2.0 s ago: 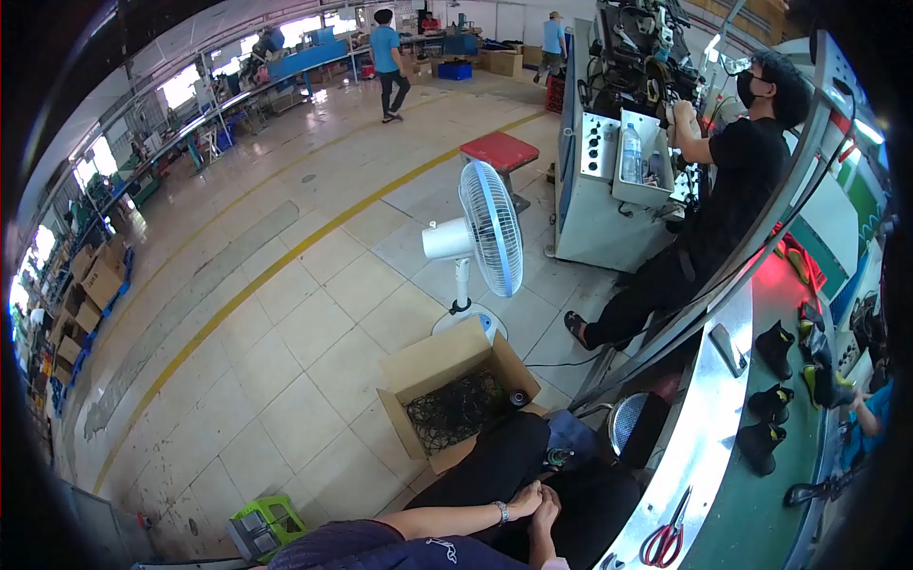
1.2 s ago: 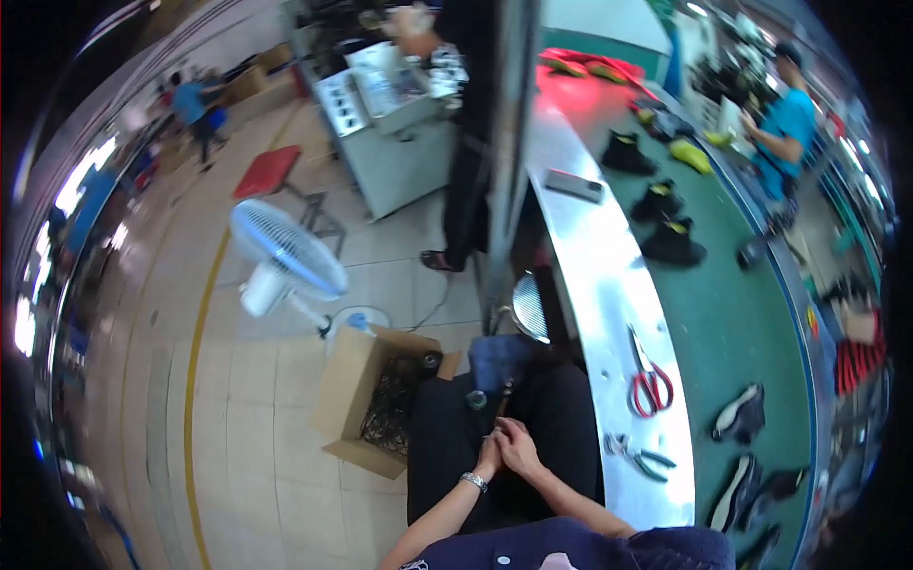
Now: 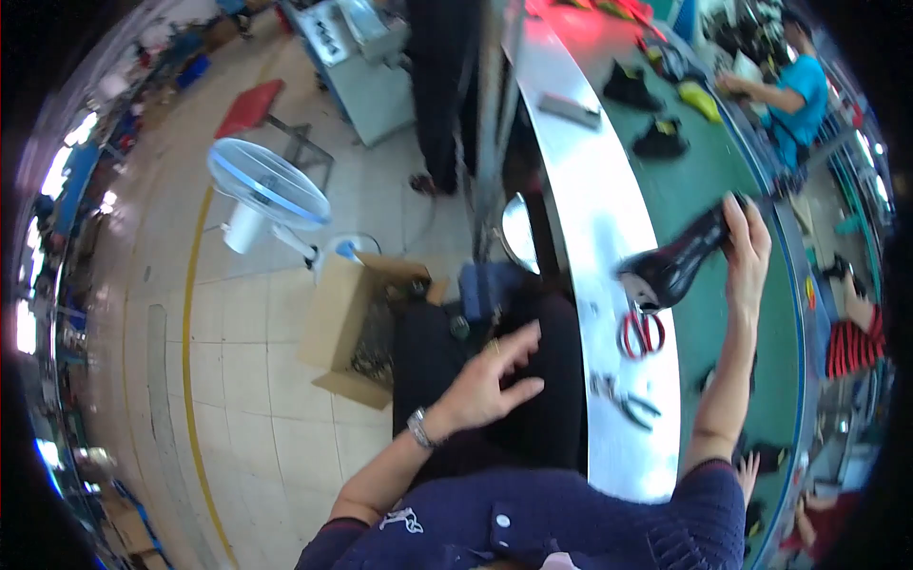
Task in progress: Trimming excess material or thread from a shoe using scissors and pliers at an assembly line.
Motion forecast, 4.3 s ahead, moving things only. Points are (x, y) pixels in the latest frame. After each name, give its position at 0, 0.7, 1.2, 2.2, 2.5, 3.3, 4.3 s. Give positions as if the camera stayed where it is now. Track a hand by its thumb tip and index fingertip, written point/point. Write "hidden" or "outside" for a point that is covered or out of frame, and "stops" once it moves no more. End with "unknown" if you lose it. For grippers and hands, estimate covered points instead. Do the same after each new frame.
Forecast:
black ankle boot with white insole: (676, 262) (517, 376) (428, 375) (479, 370) (482, 369) (484, 373) (490, 369)
green-handled lasting pliers: (621, 399) (621, 399) (625, 399) (497, 340) (506, 327) (506, 324) (486, 277)
left hand: (539, 390)/(535, 331) (508, 430)/(493, 343) (405, 372)/(413, 368) (459, 303)/(464, 287) (462, 300)/(469, 285) (465, 297)/(467, 282) (465, 305)/(471, 286)
right hand: (730, 201)/(719, 207) (527, 314)/(523, 299) (609, 389)/(633, 370) (508, 359)/(508, 320) (507, 337)/(509, 310) (526, 344)/(517, 306) (501, 306)/(499, 245)

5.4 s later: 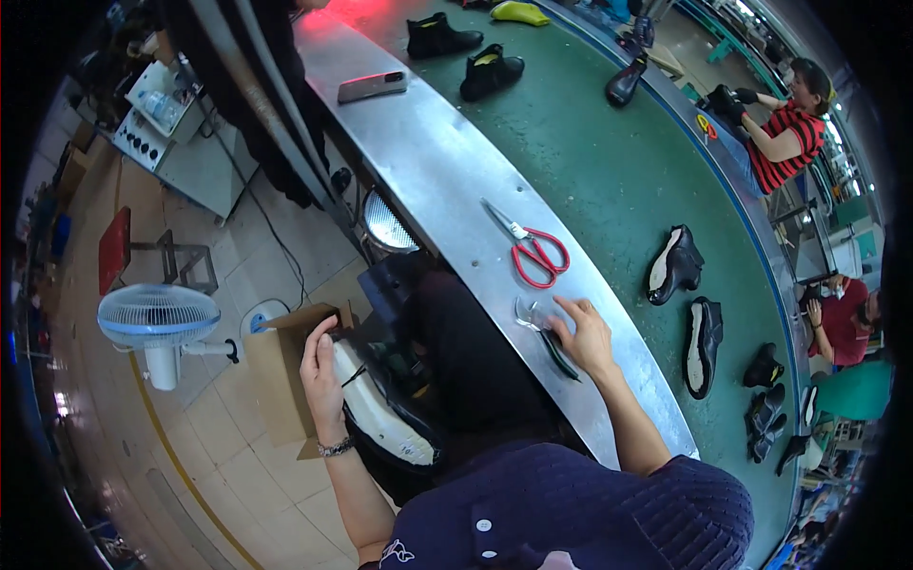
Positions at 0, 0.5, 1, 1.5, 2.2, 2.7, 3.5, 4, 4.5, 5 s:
black ankle boot with white insole: (382, 406) (400, 403) (400, 403) (400, 403) (387, 404) (416, 378) (386, 396) (391, 393) (383, 390) (418, 280)
red-handled scissors: (529, 245) (527, 242) (522, 236) (526, 239) (487, 376) (411, 433) (489, 381) (537, 246) (526, 231) (526, 231)
green-handled lasting pliers: (544, 333) (546, 328) (546, 328) (546, 328) (546, 328) (546, 328) (546, 328) (546, 328) (544, 329) (543, 314)
thin black zip tie: (354, 376) (369, 379) (369, 379) (369, 379) (353, 392) (371, 369) (359, 380) (365, 379) hidden hidden
left hand: (324, 336)/(334, 321) (305, 399)/(314, 359) outside outside (366, 428)/(328, 404) (390, 409)/(359, 392) (375, 402)/(324, 387) (327, 412)/(322, 399) (276, 401)/(256, 397) (416, 283)/(396, 257)
right hand: (550, 324)/(556, 297) (525, 263)/(536, 246) (517, 256)/(529, 241) (526, 258)/(537, 242) (526, 374)/(501, 367) (446, 421)/(463, 442) (477, 411)/(503, 392) (545, 258)/(542, 241) (537, 294)/(545, 271) (544, 328)/(547, 306)

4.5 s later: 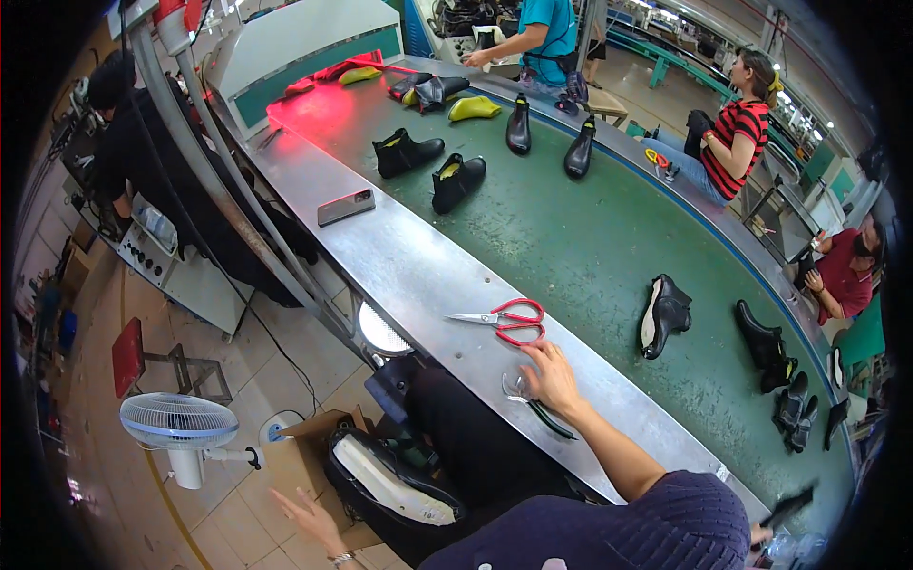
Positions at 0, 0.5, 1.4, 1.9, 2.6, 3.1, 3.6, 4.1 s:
black ankle boot with white insole: (395, 480) (412, 378) (401, 388) (403, 388) (422, 393) (425, 386) (420, 388) (425, 383)
green-handled lasting pliers: (532, 402) (530, 388) (426, 382) (417, 382) (426, 393) (381, 335) (411, 368) (432, 369)
left hand: (295, 495)/(276, 492) (405, 381)/(385, 360) (378, 375)/(378, 363) (376, 366)/(373, 353) (422, 418)/(385, 383) (429, 415)/(397, 387) (408, 413)/(388, 387) (419, 410)/(395, 386)
right hand: (521, 371)/(524, 350) (535, 401)/(535, 381) (439, 386)/(421, 374) (439, 391)/(416, 363) (452, 407)/(431, 371) (410, 351)/(396, 306) (436, 375)/(414, 344) (444, 376)/(431, 342)

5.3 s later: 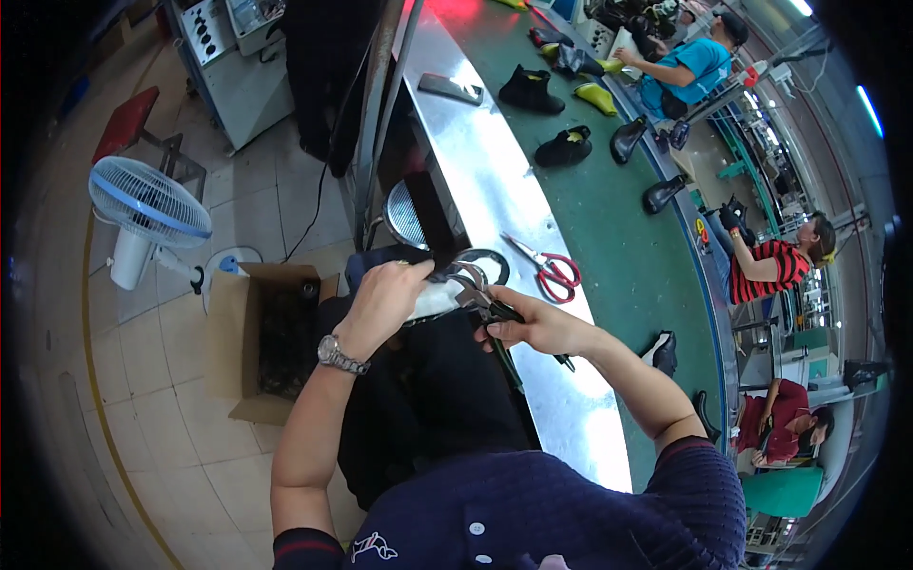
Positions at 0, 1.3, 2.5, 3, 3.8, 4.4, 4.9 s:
black ankle boot with white insole: (442, 291) (418, 290) (394, 359) (379, 362) (389, 359) stops
green-handled lasting pliers: (489, 308) (461, 259) (467, 338) (397, 376) (396, 372) (363, 304) (361, 341)
left hand: (424, 284)/(426, 271) (418, 310)/(418, 281) (404, 383)/(353, 342) (357, 384)/(351, 374) (364, 346)/(360, 318) (372, 350)/(360, 315) (383, 371)/(365, 325)
right hand: (490, 326)/(474, 294) (467, 300)/(461, 241) (474, 355)/(459, 316) (427, 394)/(387, 359) (436, 377)/(376, 348) (404, 315)/(351, 282) (401, 355)/(350, 316)

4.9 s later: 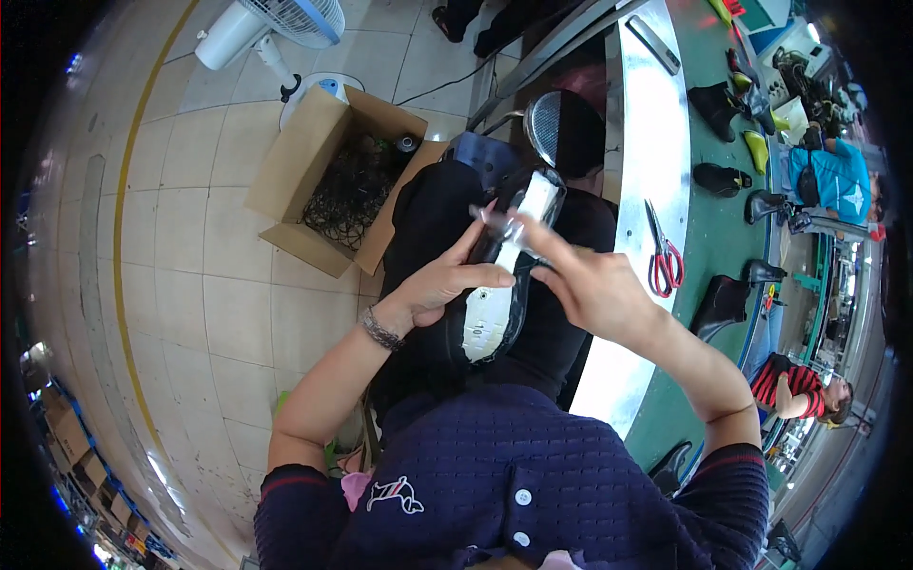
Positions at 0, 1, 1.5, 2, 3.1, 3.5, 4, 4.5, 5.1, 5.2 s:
black ankle boot with white insole: (508, 268) (517, 261) (516, 260) (513, 262) (506, 260) (505, 273) (547, 272) (632, 298) (665, 420) (665, 420)
green-handled lasting pliers: (514, 235) (514, 320) (490, 306) (504, 294) (535, 307) (641, 294) (668, 317) (747, 349) stops
left hand: (509, 277)/(491, 214) (490, 277)/(488, 236) (499, 302)/(479, 232) (508, 338)/(477, 239) (503, 347)/(504, 294) (531, 303)/(502, 218) (529, 342)/(537, 219) (639, 333)/(624, 229) (594, 311)/(594, 277) (592, 311)/(593, 280)
right hand: (542, 272)/(524, 204) (577, 314)/(506, 309) (538, 318)/(498, 267) (542, 321)/(512, 263) (532, 327)/(500, 279) (595, 320)/(629, 274) (598, 334)/(626, 299) (637, 362)/(636, 344) (698, 338)/(707, 335) (712, 273)/(723, 269)

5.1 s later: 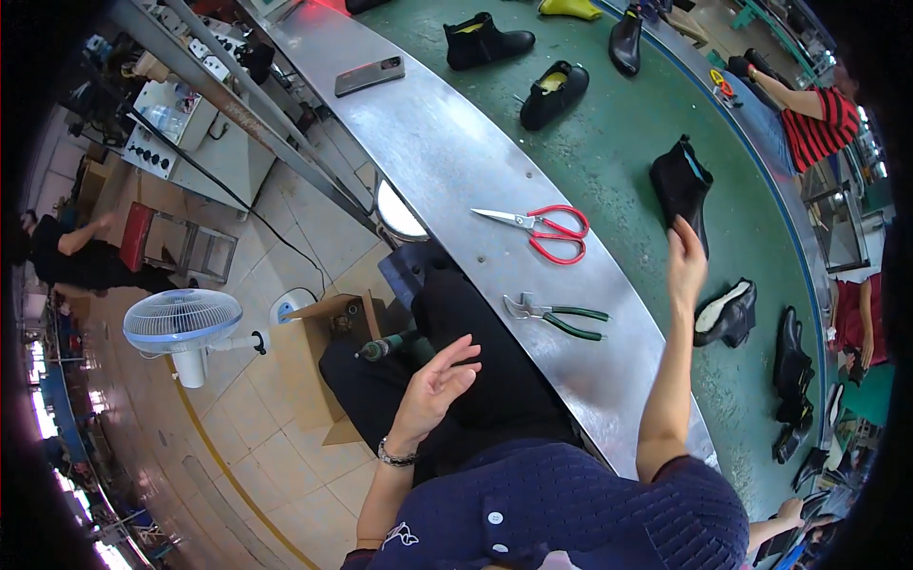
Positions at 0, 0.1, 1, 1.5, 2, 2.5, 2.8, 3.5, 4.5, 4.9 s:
black ankle boot with white insole: (553, 94) (553, 94) (484, 326) (374, 389) (413, 384) (448, 364) (454, 362) (460, 364) (456, 352) (447, 355)
green-handled lasting pliers: (549, 313) (549, 313) (549, 313) (545, 314) (535, 318) (385, 358) (387, 352) (400, 352) (334, 350) (315, 339)
left hand: (471, 376)/(467, 338) (469, 377)/(466, 341) (471, 415)/(421, 308) (396, 452)/(344, 392) (366, 382)/(376, 361) (348, 347)/(343, 327) (347, 345)/(345, 325) (346, 341)/(352, 325) (350, 347)/(347, 324) (348, 352)/(344, 325)
right hand: (672, 235)/(680, 220) (612, 173)/(621, 151) (440, 260)/(488, 284) (545, 299)/(547, 269) (528, 331)/(526, 302) (378, 374)/(375, 340) (385, 375)/(374, 337) (405, 374)/(386, 335) (366, 358)/(314, 321) (354, 361)/(298, 327)

